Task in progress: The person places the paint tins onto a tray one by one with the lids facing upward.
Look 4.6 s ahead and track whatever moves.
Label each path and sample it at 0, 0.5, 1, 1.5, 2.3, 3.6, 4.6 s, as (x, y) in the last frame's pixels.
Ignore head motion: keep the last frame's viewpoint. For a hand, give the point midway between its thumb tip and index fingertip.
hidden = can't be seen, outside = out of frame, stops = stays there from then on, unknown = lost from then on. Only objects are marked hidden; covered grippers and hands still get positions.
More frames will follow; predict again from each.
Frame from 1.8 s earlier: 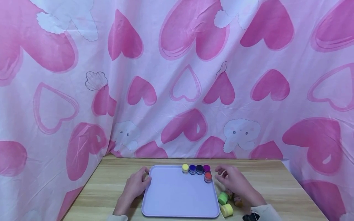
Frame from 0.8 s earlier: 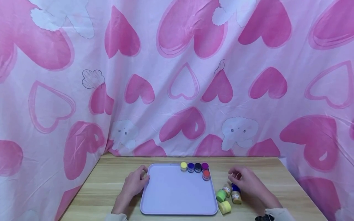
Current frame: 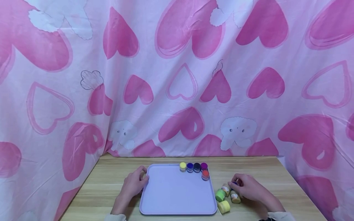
blue-lidded paint tin: (235, 184) (233, 183) (230, 180) (225, 175) (213, 172) (200, 169) (198, 175)
right hand: (231, 187) (231, 186) (229, 181) (224, 175) (211, 173) (197, 170) (196, 177)

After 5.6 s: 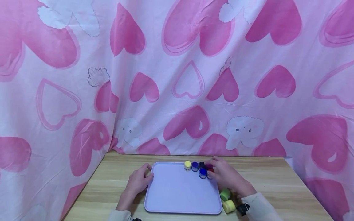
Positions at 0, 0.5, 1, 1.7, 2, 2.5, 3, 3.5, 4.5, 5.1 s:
ochre-lidded paint tin: (230, 192) (230, 192) (230, 192) (231, 191) (231, 190) (229, 186) (226, 182) (220, 178) (204, 176) (199, 175)
right hand: (206, 170) (217, 175) (225, 182) (229, 188) (229, 188) (228, 185) (224, 180) (219, 177) (201, 177) (197, 176)

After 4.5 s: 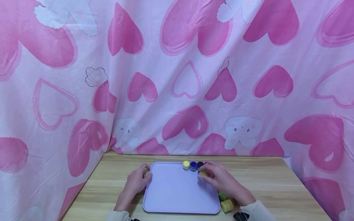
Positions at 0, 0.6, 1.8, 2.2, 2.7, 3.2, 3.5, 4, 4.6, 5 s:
ochre-lidded paint tin: (202, 176) (197, 175) (194, 173) stops
right hand: (199, 177) (195, 175) (191, 176) (192, 176) (195, 175) (198, 175) (202, 175) (211, 177) (219, 186) (220, 191)

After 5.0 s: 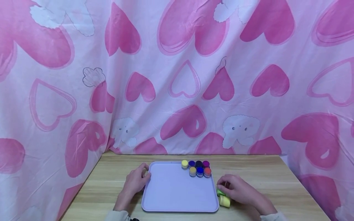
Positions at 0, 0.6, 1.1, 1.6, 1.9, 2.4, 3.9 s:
green-lidded paint tin: (221, 192) (220, 191) (220, 190) (218, 187) (215, 184) (208, 179) (190, 169)
right hand: (218, 190) (217, 189) (218, 186) (217, 183) (213, 181) (209, 180) (188, 171)

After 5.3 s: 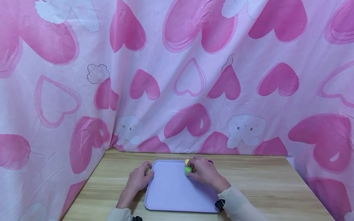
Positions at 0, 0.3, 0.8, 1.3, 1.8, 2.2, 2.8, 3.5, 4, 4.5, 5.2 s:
ochre-lidded paint tin: hidden hidden hidden hidden hidden (241, 199) (241, 199) (241, 199) (242, 199) (239, 195) (233, 185)
right hand: (188, 173) (188, 172) (189, 172) (192, 170) (204, 167) (211, 170) (221, 176) (232, 188) (238, 195) (238, 193) (232, 183)

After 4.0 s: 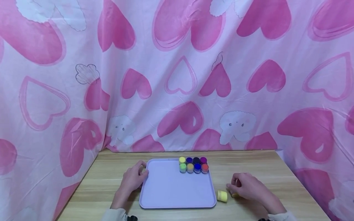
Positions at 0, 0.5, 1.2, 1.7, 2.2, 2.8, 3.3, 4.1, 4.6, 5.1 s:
ochre-lidded paint tin: (234, 193) (232, 189) (225, 180) (219, 176) (210, 175) (206, 176) stops
right hand: (231, 189) (231, 188) (224, 178) (218, 176) (209, 176) (205, 177) (205, 178) (217, 193) (219, 196) (219, 192)

